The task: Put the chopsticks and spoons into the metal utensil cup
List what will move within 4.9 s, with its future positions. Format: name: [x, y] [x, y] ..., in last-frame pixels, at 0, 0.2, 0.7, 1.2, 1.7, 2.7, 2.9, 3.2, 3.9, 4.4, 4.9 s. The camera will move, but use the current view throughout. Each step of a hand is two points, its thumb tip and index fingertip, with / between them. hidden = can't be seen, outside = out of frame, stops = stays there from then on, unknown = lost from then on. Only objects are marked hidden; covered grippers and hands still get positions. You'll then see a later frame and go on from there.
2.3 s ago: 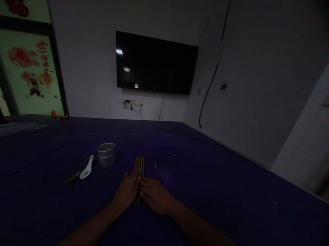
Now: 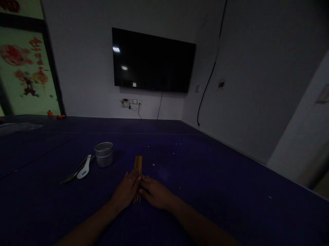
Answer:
white ceramic spoon: [85, 168] [85, 168] [85, 168] [85, 168] [86, 167] [87, 165] [82, 164] [85, 150] [151, 171] [147, 174] [146, 175]
left hand: [140, 178]/[143, 173] [140, 179]/[142, 173] [140, 179]/[142, 174] [140, 178]/[142, 174] [103, 157]/[100, 160] [90, 168]/[83, 171] [86, 163]/[78, 167] [92, 154]/[85, 151] [141, 184]/[143, 180] [140, 185]/[147, 178] [141, 185]/[148, 178]
right hand: [139, 193]/[132, 184] [139, 192]/[133, 184] [140, 190]/[130, 185] [141, 188]/[131, 185] [141, 185]/[133, 182] [140, 186]/[134, 184] [140, 187]/[133, 184] [141, 182]/[135, 178] [148, 167]/[147, 176] [147, 172]/[146, 179] [148, 178]/[145, 178]

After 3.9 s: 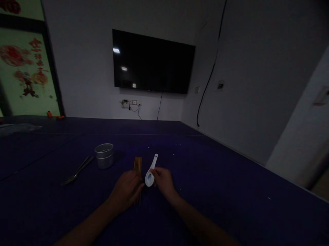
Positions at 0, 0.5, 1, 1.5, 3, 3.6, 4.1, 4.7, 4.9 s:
metal spoon: [80, 170] [80, 170] [80, 170] [80, 170] hidden [159, 168] [158, 168] [166, 168] [162, 173]
metal spoon: [77, 171] [77, 171] [77, 171] [77, 171] hidden [153, 169] [145, 173] [140, 168] [142, 168]
left hand: [142, 185]/[144, 181] [141, 186]/[148, 179] [141, 186]/[149, 179] [136, 178]/[139, 178] unknown
right hand: [149, 168]/[148, 177] [148, 173]/[147, 180] [149, 179]/[145, 179] [148, 177]/[146, 178] [148, 176]/[145, 176] [149, 173]/[144, 179] [152, 170]/[149, 180] [168, 161]/[161, 163] [161, 163]/[156, 167]

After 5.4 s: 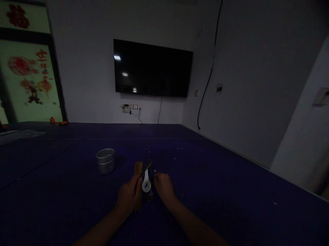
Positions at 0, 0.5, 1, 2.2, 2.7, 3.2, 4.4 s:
metal spoon: [143, 172] [143, 172] [143, 172] [143, 171] [155, 174] [157, 172] [159, 176]
left hand: [141, 180]/[143, 178] [141, 180]/[144, 179] [140, 179]/[143, 178] [139, 180]/[143, 174] [146, 187]/[151, 177] [147, 187]/[149, 185] [145, 184]/[147, 186]
right hand: [157, 178]/[153, 181] [152, 185]/[148, 186] [153, 186]/[148, 185] [148, 182]/[145, 179] [151, 174]/[151, 184] [153, 173]/[153, 182] [159, 177]/[159, 184]

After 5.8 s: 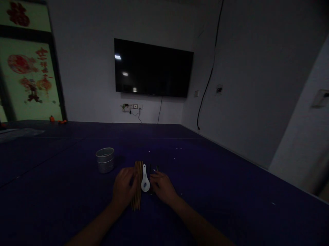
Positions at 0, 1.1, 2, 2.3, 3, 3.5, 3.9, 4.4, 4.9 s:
metal utensil cup: [105, 160] [148, 173] [171, 163] stops
left hand: [136, 176]/[139, 172] [138, 185]/[144, 183] [130, 174]/[132, 177] [132, 176]/[134, 179] [134, 181]/[131, 188] [133, 183]/[131, 188] [133, 183]/[131, 189] [133, 182]/[128, 187] [131, 182]/[128, 186]
right hand: [152, 180]/[147, 184] [149, 181]/[157, 160] [165, 166]/[174, 159] unknown

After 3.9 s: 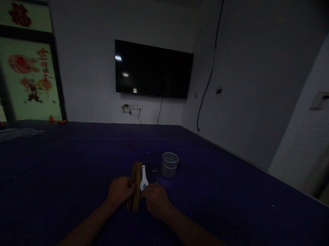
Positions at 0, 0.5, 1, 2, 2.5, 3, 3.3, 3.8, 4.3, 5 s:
pair of wooden chopsticks: [132, 185] [129, 184] [129, 184] [126, 184] [125, 184] [123, 166] [145, 181] [161, 188] [188, 156] [182, 153]
left hand: [132, 184]/[129, 191] [131, 183]/[126, 188] [130, 183]/[127, 187] [126, 185]/[125, 188] [127, 185]/[124, 189] [123, 172]/[126, 177] [136, 186]/[135, 190] [136, 188]/[137, 181] [136, 182]/[139, 176] [136, 181]/[139, 177]
right hand: [148, 199]/[141, 200] [147, 198]/[140, 200] [148, 199]/[140, 200] [148, 198]/[141, 200] [147, 198]/[140, 201] [150, 185]/[142, 180] [143, 189]/[143, 178] [154, 184]/[148, 186] [187, 153]/[180, 156] [179, 153]/[174, 157]

